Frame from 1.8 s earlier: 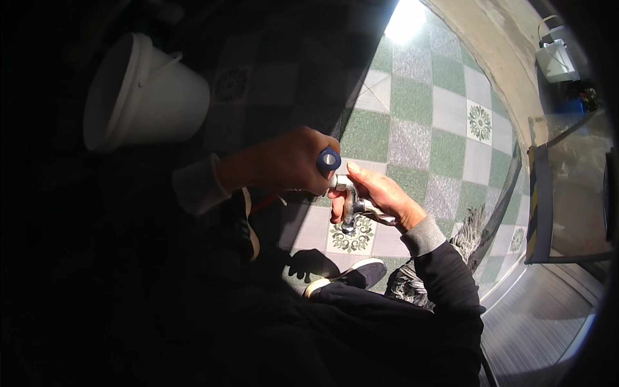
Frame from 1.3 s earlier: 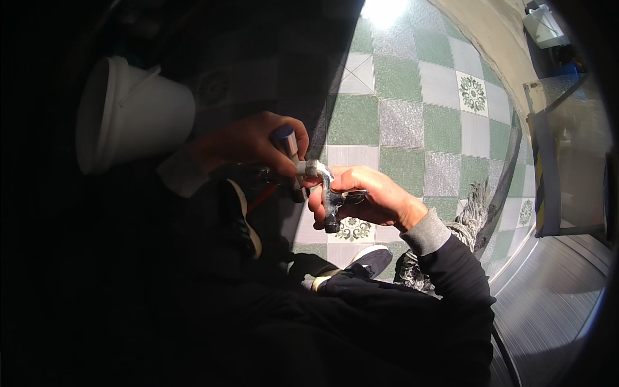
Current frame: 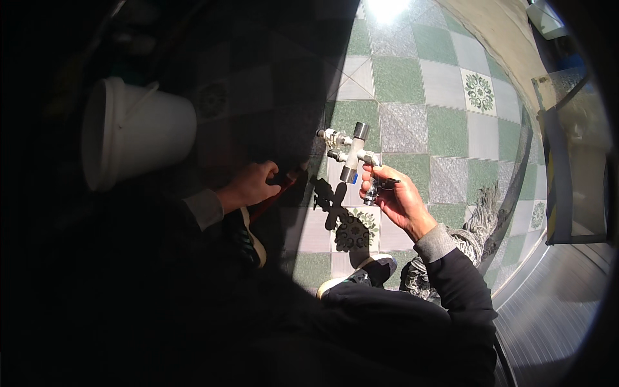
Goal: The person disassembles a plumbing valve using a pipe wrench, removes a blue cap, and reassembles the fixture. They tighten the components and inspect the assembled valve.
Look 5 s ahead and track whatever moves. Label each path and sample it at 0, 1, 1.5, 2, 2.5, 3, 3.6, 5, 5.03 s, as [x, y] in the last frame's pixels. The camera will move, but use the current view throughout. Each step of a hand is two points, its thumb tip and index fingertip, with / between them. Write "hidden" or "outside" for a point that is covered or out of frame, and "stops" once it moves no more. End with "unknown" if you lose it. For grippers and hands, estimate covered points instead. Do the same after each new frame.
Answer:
orange pipe wrench: [271, 197] [322, 185] [330, 183] [313, 176] [317, 193] [349, 172] [433, 153] [356, 185] [353, 181]
chrome tap with lever handle: [373, 181] [382, 183] [381, 192] [373, 195] [377, 207] [433, 188] [491, 90] [418, 257] [412, 250]
valve body with blue cap: [354, 153] [360, 156] [357, 164] [354, 167] [359, 175] [412, 150] [487, 129] [398, 261] [392, 256]
left hand: [278, 183]/[276, 166] [340, 197]/[322, 195] [344, 194]/[331, 189] [321, 186]/[320, 174] [313, 195]/[317, 190] [333, 182]/[346, 172] [427, 186]/[430, 166] [347, 184]/[356, 170] [345, 176]/[357, 164]
right hand: [377, 168]/[365, 169] [375, 189]/[374, 168] [375, 202]/[386, 171] [368, 207]/[379, 176] [366, 223]/[379, 181] [431, 202]/[436, 180] [479, 146]/[479, 119] [422, 192]/[384, 198] [404, 187]/[367, 192]

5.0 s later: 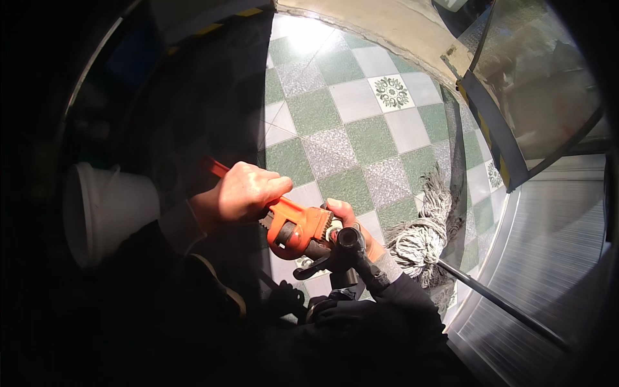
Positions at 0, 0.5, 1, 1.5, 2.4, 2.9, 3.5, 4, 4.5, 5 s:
orange pipe wrench: [278, 206] [279, 220] [297, 237] [302, 235] [304, 233] [307, 229] [308, 221] [306, 222] [309, 242] [328, 222]
chrome tap with lever handle: [353, 248] [346, 236] [351, 233] [356, 217] [364, 215] [364, 212] [367, 222] [367, 216] [367, 226] [351, 187]
valve body with blue cap: [339, 259] [339, 252] [341, 242] [345, 235] [353, 238] [356, 237] [353, 245] [354, 240] [351, 292] [399, 242]
left hand: [274, 205]/[278, 192] [274, 225]/[285, 217] [300, 239]/[300, 233] [307, 235]/[309, 231] [312, 233]/[311, 229] [303, 229]/[300, 228] [301, 220]/[302, 214] [300, 224]/[301, 220] [303, 238]/[302, 228] [323, 225]/[332, 212]
right hand: [326, 199]/[299, 213] [324, 212]/[302, 207] [341, 205]/[339, 209] [353, 228]/[359, 213] [355, 217]/[367, 214] [355, 214]/[368, 210] [355, 221]/[362, 218] [360, 214]/[367, 209] [346, 241]/[351, 233] [345, 181]/[320, 168]

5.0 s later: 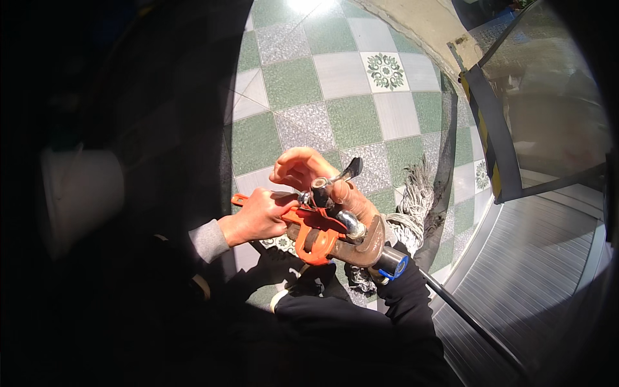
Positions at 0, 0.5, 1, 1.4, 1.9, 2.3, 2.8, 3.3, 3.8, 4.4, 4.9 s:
orange pipe wrench: [295, 218] [288, 209] [260, 201] [255, 190] [253, 191] [258, 178] [270, 173] [269, 174] [271, 192] [284, 199] [277, 204]
chrome tap with lever handle: [321, 194] [311, 206] [317, 164] [306, 165] [300, 184] [311, 174] [326, 178] [330, 183] [330, 187] [331, 176] [323, 176]
valve body with blue cap: [372, 257] [337, 238] [315, 190] [304, 188] [303, 204] [299, 184] [309, 163] [310, 158] [310, 158] [300, 156] [290, 161]
left hand: [289, 219]/[300, 207] [276, 212]/[278, 206] [252, 199]/[249, 197] [248, 184]/[248, 185] [248, 186]/[247, 186] [259, 174]/[258, 173] [278, 172]/[276, 170] [272, 172]/[270, 172] [269, 196]/[268, 192] [281, 211]/[276, 203] [276, 217]/[272, 204]
right hand: [314, 188]/[285, 165] [323, 206]/[323, 198] [327, 164]/[328, 165] [316, 161]/[320, 166] [294, 171]/[324, 142] [323, 159]/[339, 141] [328, 174]/[329, 177] [319, 192]/[325, 172] [317, 183]/[330, 187] [313, 176]/[330, 168] [308, 181]/[323, 170]

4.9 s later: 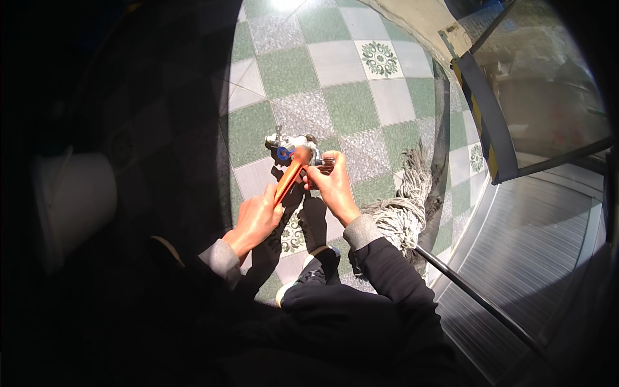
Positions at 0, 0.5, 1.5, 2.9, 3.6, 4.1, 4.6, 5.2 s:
orange pipe wrench: [279, 193] [277, 190] [276, 186] [282, 179] [271, 191] [271, 178] [247, 183] [257, 187]
chrome tap with lever handle: [324, 163] [337, 159] [321, 149] [340, 138] [340, 136] [303, 116] [257, 120] [264, 122]
valve body with blue cap: [290, 149] [307, 137] [295, 131] [312, 114] [301, 127] [299, 125] [294, 125] [284, 129]
left hand: [278, 207]/[274, 194] [275, 205]/[272, 190] [277, 204]/[274, 193] [292, 204]/[290, 194] [279, 207]/[280, 195] [269, 198]/[273, 184] [249, 206]/[250, 199] [269, 196]/[263, 195]
right hand: [309, 169]/[323, 157] [341, 165]/[339, 147] [306, 168]/[301, 160] [325, 163]/[319, 145] [343, 154]/[344, 127] [364, 146]/[349, 142] [315, 111]/[320, 101] [252, 109]/[259, 101]

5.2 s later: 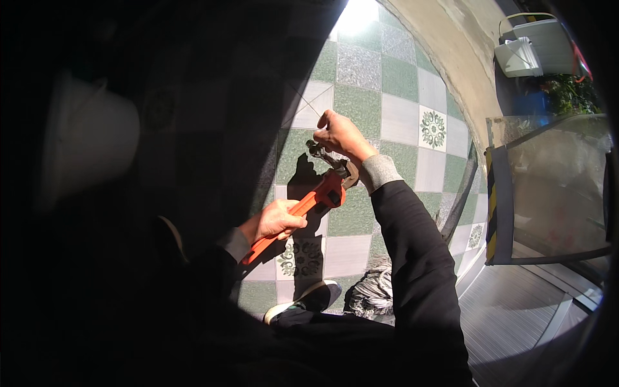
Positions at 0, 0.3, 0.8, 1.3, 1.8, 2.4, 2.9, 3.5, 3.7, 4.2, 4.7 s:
orange pipe wrench: [297, 212] [302, 208] [331, 210] [332, 211] [330, 214] [334, 194] [323, 204] [323, 198] [322, 198] [320, 198] [320, 193]
chrome tap with lever handle: [321, 151] [347, 160] [399, 196] [389, 216] [370, 226] [379, 209] [384, 213] [384, 211] [387, 206] [386, 207] [376, 223]
valve body with blue cap: [341, 167] [363, 177] [371, 190] [367, 189] [370, 190] [376, 171] [365, 187] [364, 182] [361, 181] [360, 180] [358, 176]
left hand: [306, 225]/[300, 221] [311, 221]/[306, 220] [342, 219]/[331, 223] [338, 219]/[323, 218] [337, 222]/[324, 219] [336, 202]/[321, 196] [323, 212]/[313, 205] [323, 206]/[312, 200] [323, 206]/[311, 201] [322, 206]/[310, 200] [322, 202]/[310, 195]
right hand: [315, 135]/[323, 128] [350, 150]/[350, 149] [407, 185]/[398, 184] [388, 210]/[377, 211] [362, 230]/[364, 219] [383, 199]/[361, 197] [368, 213]/[387, 202] [371, 210]/[372, 202] [368, 209]/[392, 199] [373, 208]/[376, 198] [371, 225]/[372, 221]

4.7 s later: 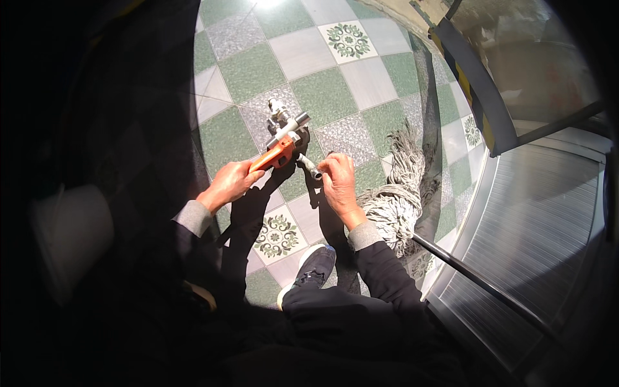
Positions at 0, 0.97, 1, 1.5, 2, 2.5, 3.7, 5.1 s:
orange pipe wrench: [256, 165] [225, 200] [224, 200] [225, 200] [219, 202] [219, 202] [219, 202] [245, 250]
chrome tap with lever handle: [310, 167] hidden hidden hidden [312, 177] [312, 177] [271, 204] [276, 252]
valve body with blue cap: [288, 129] [278, 130] [277, 129] [251, 164] [257, 204] [258, 216] [196, 238] [210, 305]
left hand: [262, 173]/[254, 172] [229, 213]/[225, 217] [229, 214]/[224, 219] [222, 211]/[214, 211] [250, 220]/[259, 187] [256, 226]/[262, 205] [196, 238]/[199, 233] [206, 311]/[212, 303]
right hand: [326, 170]/[322, 165] [279, 140]/[282, 123] [278, 138]/[282, 122] [256, 160]/[261, 145] [252, 208]/[255, 192] [256, 220]/[257, 215] [270, 193]/[275, 197] [271, 234]/[281, 228]

